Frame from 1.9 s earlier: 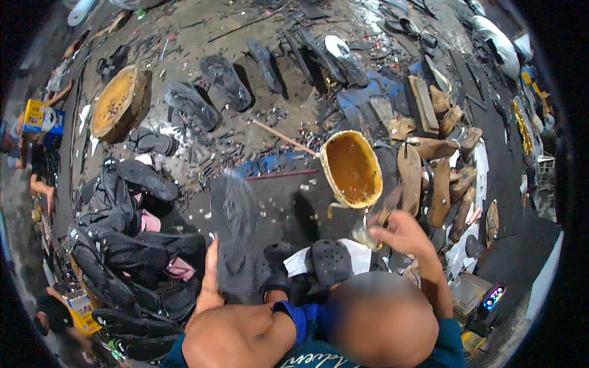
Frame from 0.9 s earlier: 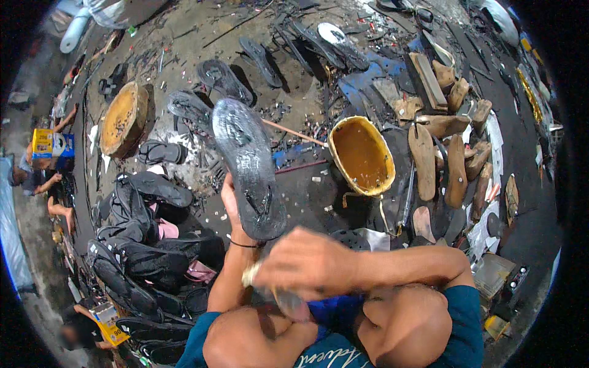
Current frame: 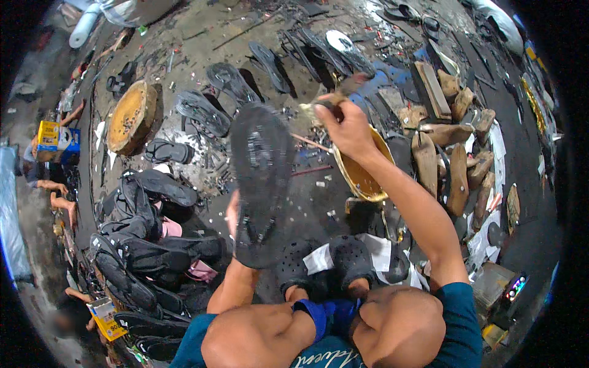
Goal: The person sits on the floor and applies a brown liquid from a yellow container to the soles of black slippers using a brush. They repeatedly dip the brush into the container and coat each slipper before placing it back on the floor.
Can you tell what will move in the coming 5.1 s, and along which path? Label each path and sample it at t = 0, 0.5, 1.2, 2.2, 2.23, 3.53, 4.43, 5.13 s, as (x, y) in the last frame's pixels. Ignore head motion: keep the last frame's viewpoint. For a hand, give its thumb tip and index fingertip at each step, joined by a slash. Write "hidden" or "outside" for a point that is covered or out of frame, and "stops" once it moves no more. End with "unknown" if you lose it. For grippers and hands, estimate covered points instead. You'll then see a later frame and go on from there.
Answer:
wooden-handled brush: (331, 98) (374, 191) (395, 167) (376, 190) (370, 189) (296, 234) (325, 191) (304, 265)
black slipper: (260, 184) (277, 106) stops
black slipper: (168, 151) (168, 151) (158, 149) (284, 215) (282, 222) (250, 206) (270, 185) (261, 170)
left hand: (235, 191)/(256, 179) (275, 115)/(274, 110) (158, 153)/(161, 147) (286, 204)/(284, 190) (276, 201)/(281, 189) (223, 193)/(246, 169) (250, 187)/(272, 182) (242, 178)/(267, 167)
right hand: (320, 118)/(323, 109) (360, 194)/(360, 188) (393, 172)/(393, 164) (365, 201)/(363, 190) (354, 204)/(352, 191) (283, 243)/(276, 232) (318, 210)/(314, 192) (301, 255)/(270, 246)

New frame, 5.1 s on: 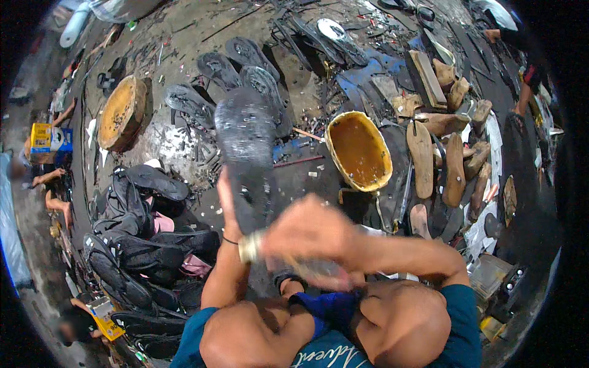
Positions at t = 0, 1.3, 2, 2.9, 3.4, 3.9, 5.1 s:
wooden-handled brush: (294, 260) (357, 187) (385, 170) (296, 178) (304, 218) (317, 146) (288, 196)
black slipper: (248, 161) (230, 119) (222, 119) stops
black slipper: (157, 182) (157, 182) (178, 185) (277, 208) (269, 206) (267, 211) (259, 169)
left hand: (231, 170)/(256, 158) (228, 133)/(230, 126) (193, 207)/(185, 199) (250, 174)/(270, 165) (245, 181)/(270, 168) (232, 187)/(263, 165) (234, 175)/(259, 166)
right hand: (291, 249)/(258, 241) (343, 193)/(343, 189) (382, 171)/(389, 168) (288, 203)/(282, 184) (288, 211)/(283, 193) (298, 175)/(295, 157) (284, 218)/(273, 196)

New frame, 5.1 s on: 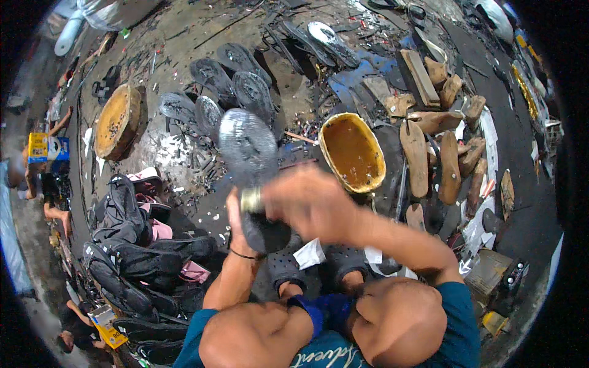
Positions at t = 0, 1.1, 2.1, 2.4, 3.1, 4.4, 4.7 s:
wooden-handled brush: (281, 201) (286, 227) (393, 158) (385, 173) (322, 179) (290, 250) (358, 143)
black slipper: (253, 175) (257, 157) (297, 94) stops
black slipper: (147, 260) (147, 260) (111, 267) (156, 274) (258, 241) (236, 214) (250, 247)
left hand: (229, 181)/(253, 171) (235, 155)/(257, 149) (162, 237)/(146, 244) (192, 261)/(173, 259) (258, 207)/(257, 194) (207, 200)/(230, 176) (223, 216)/(242, 206)
right hand: (278, 222)/(266, 201) (284, 251)/(260, 236) (379, 158)/(382, 150) (381, 180)/(394, 180) (304, 195)/(302, 177) (286, 246)/(279, 234) (353, 152)/(362, 145)

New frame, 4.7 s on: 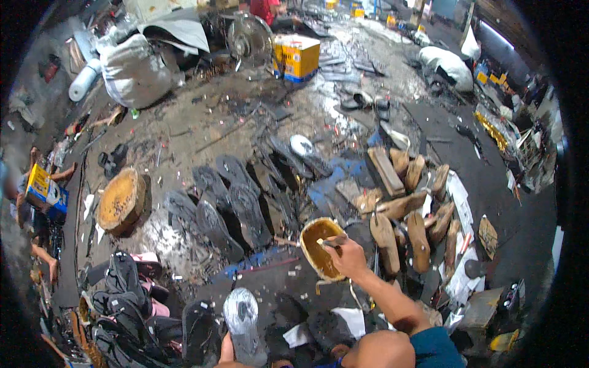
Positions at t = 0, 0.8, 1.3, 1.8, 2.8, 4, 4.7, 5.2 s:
wooden-handled brush: (333, 241) (272, 266) (273, 342) (269, 262) (350, 233) (270, 269) (292, 226) (280, 322)
black slipper: (245, 327) (256, 280) (231, 265) (270, 283) (192, 256) stops
black slipper: (200, 331) (200, 331) (200, 331) (200, 331) (208, 327) (260, 300) (268, 305) (234, 296)
left hand: (220, 302)/(236, 297) (226, 270)/(249, 266) (215, 267)/(237, 258) (243, 268)/(258, 263) (212, 353)/(187, 332) (233, 276)/(250, 272) (245, 286)/(266, 276) (209, 285)/(226, 274)
right hand: (329, 248)/(337, 242) (259, 295)/(253, 282) (275, 337)/(249, 328) (265, 297)/(250, 285) (341, 246)/(346, 240) (273, 290)/(269, 277) (277, 254)/(280, 243) (274, 323)/(268, 315)

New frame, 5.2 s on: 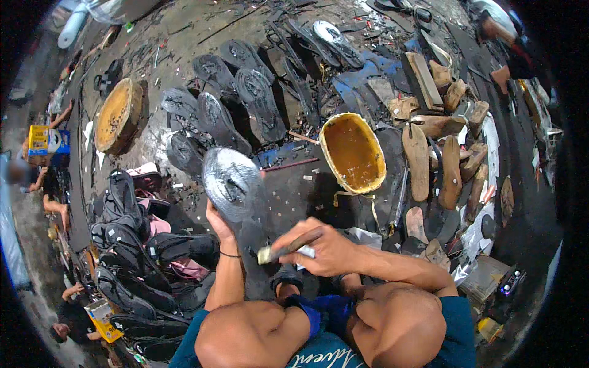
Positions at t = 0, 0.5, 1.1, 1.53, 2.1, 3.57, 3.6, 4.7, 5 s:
wooden-handled brush: (290, 247) (389, 190) (289, 240) (281, 266) (275, 298) (410, 145) (394, 159) (288, 185) (321, 135)
black slipper: (237, 207) (248, 234) (233, 169) (242, 155) (261, 164) (327, 75) stops
black slipper: (183, 247) (183, 247) (183, 247) (183, 247) (183, 247) (163, 251) (165, 248) (256, 224) (266, 221)
left hand: (208, 194)/(229, 178) (234, 238)/(253, 233) (221, 174)/(247, 164) (230, 170)/(253, 159) (241, 163)/(264, 160) (207, 233)/(195, 238) (199, 233)/(187, 239) (237, 186)/(261, 179) (240, 192)/(271, 180)
right hand: (283, 247)/(276, 236) (380, 189)/(385, 180) (283, 241)/(264, 231) (275, 244)/(246, 234) (277, 262)/(256, 259) (388, 154)/(391, 151) (385, 162)/(390, 158) (282, 209)/(278, 192) (297, 157)/(300, 147)

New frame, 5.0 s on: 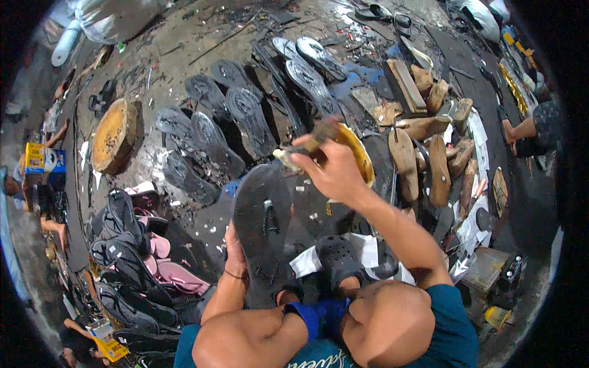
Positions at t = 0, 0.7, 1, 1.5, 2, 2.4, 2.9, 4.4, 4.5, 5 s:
wooden-handled brush: (308, 145) (304, 150) (323, 187) (381, 211) (285, 195) (282, 276) (282, 288) (411, 202) (405, 188) (381, 173)
black slipper: (262, 225) (258, 228) (235, 244) (239, 250) (264, 192) (227, 185) (263, 184) (353, 102) (343, 93) (343, 93)
left hand: (236, 205)/(265, 192) (226, 210)/(249, 188) (214, 222)/(227, 211) (221, 238)/(237, 230) (236, 187)/(257, 181) (203, 190)/(232, 176) (246, 174)/(269, 170) (363, 106)/(358, 102) (359, 119)/(358, 113) (151, 254)/(130, 260)
right hand: (287, 167)/(289, 158) (285, 176)/(284, 163) (314, 208)/(312, 197) (378, 207)/(376, 202) (273, 217)/(266, 199) (279, 268)/(262, 250) (274, 267)/(255, 259) (398, 199)/(397, 194) (390, 189)/(390, 183) (370, 174)/(379, 170)

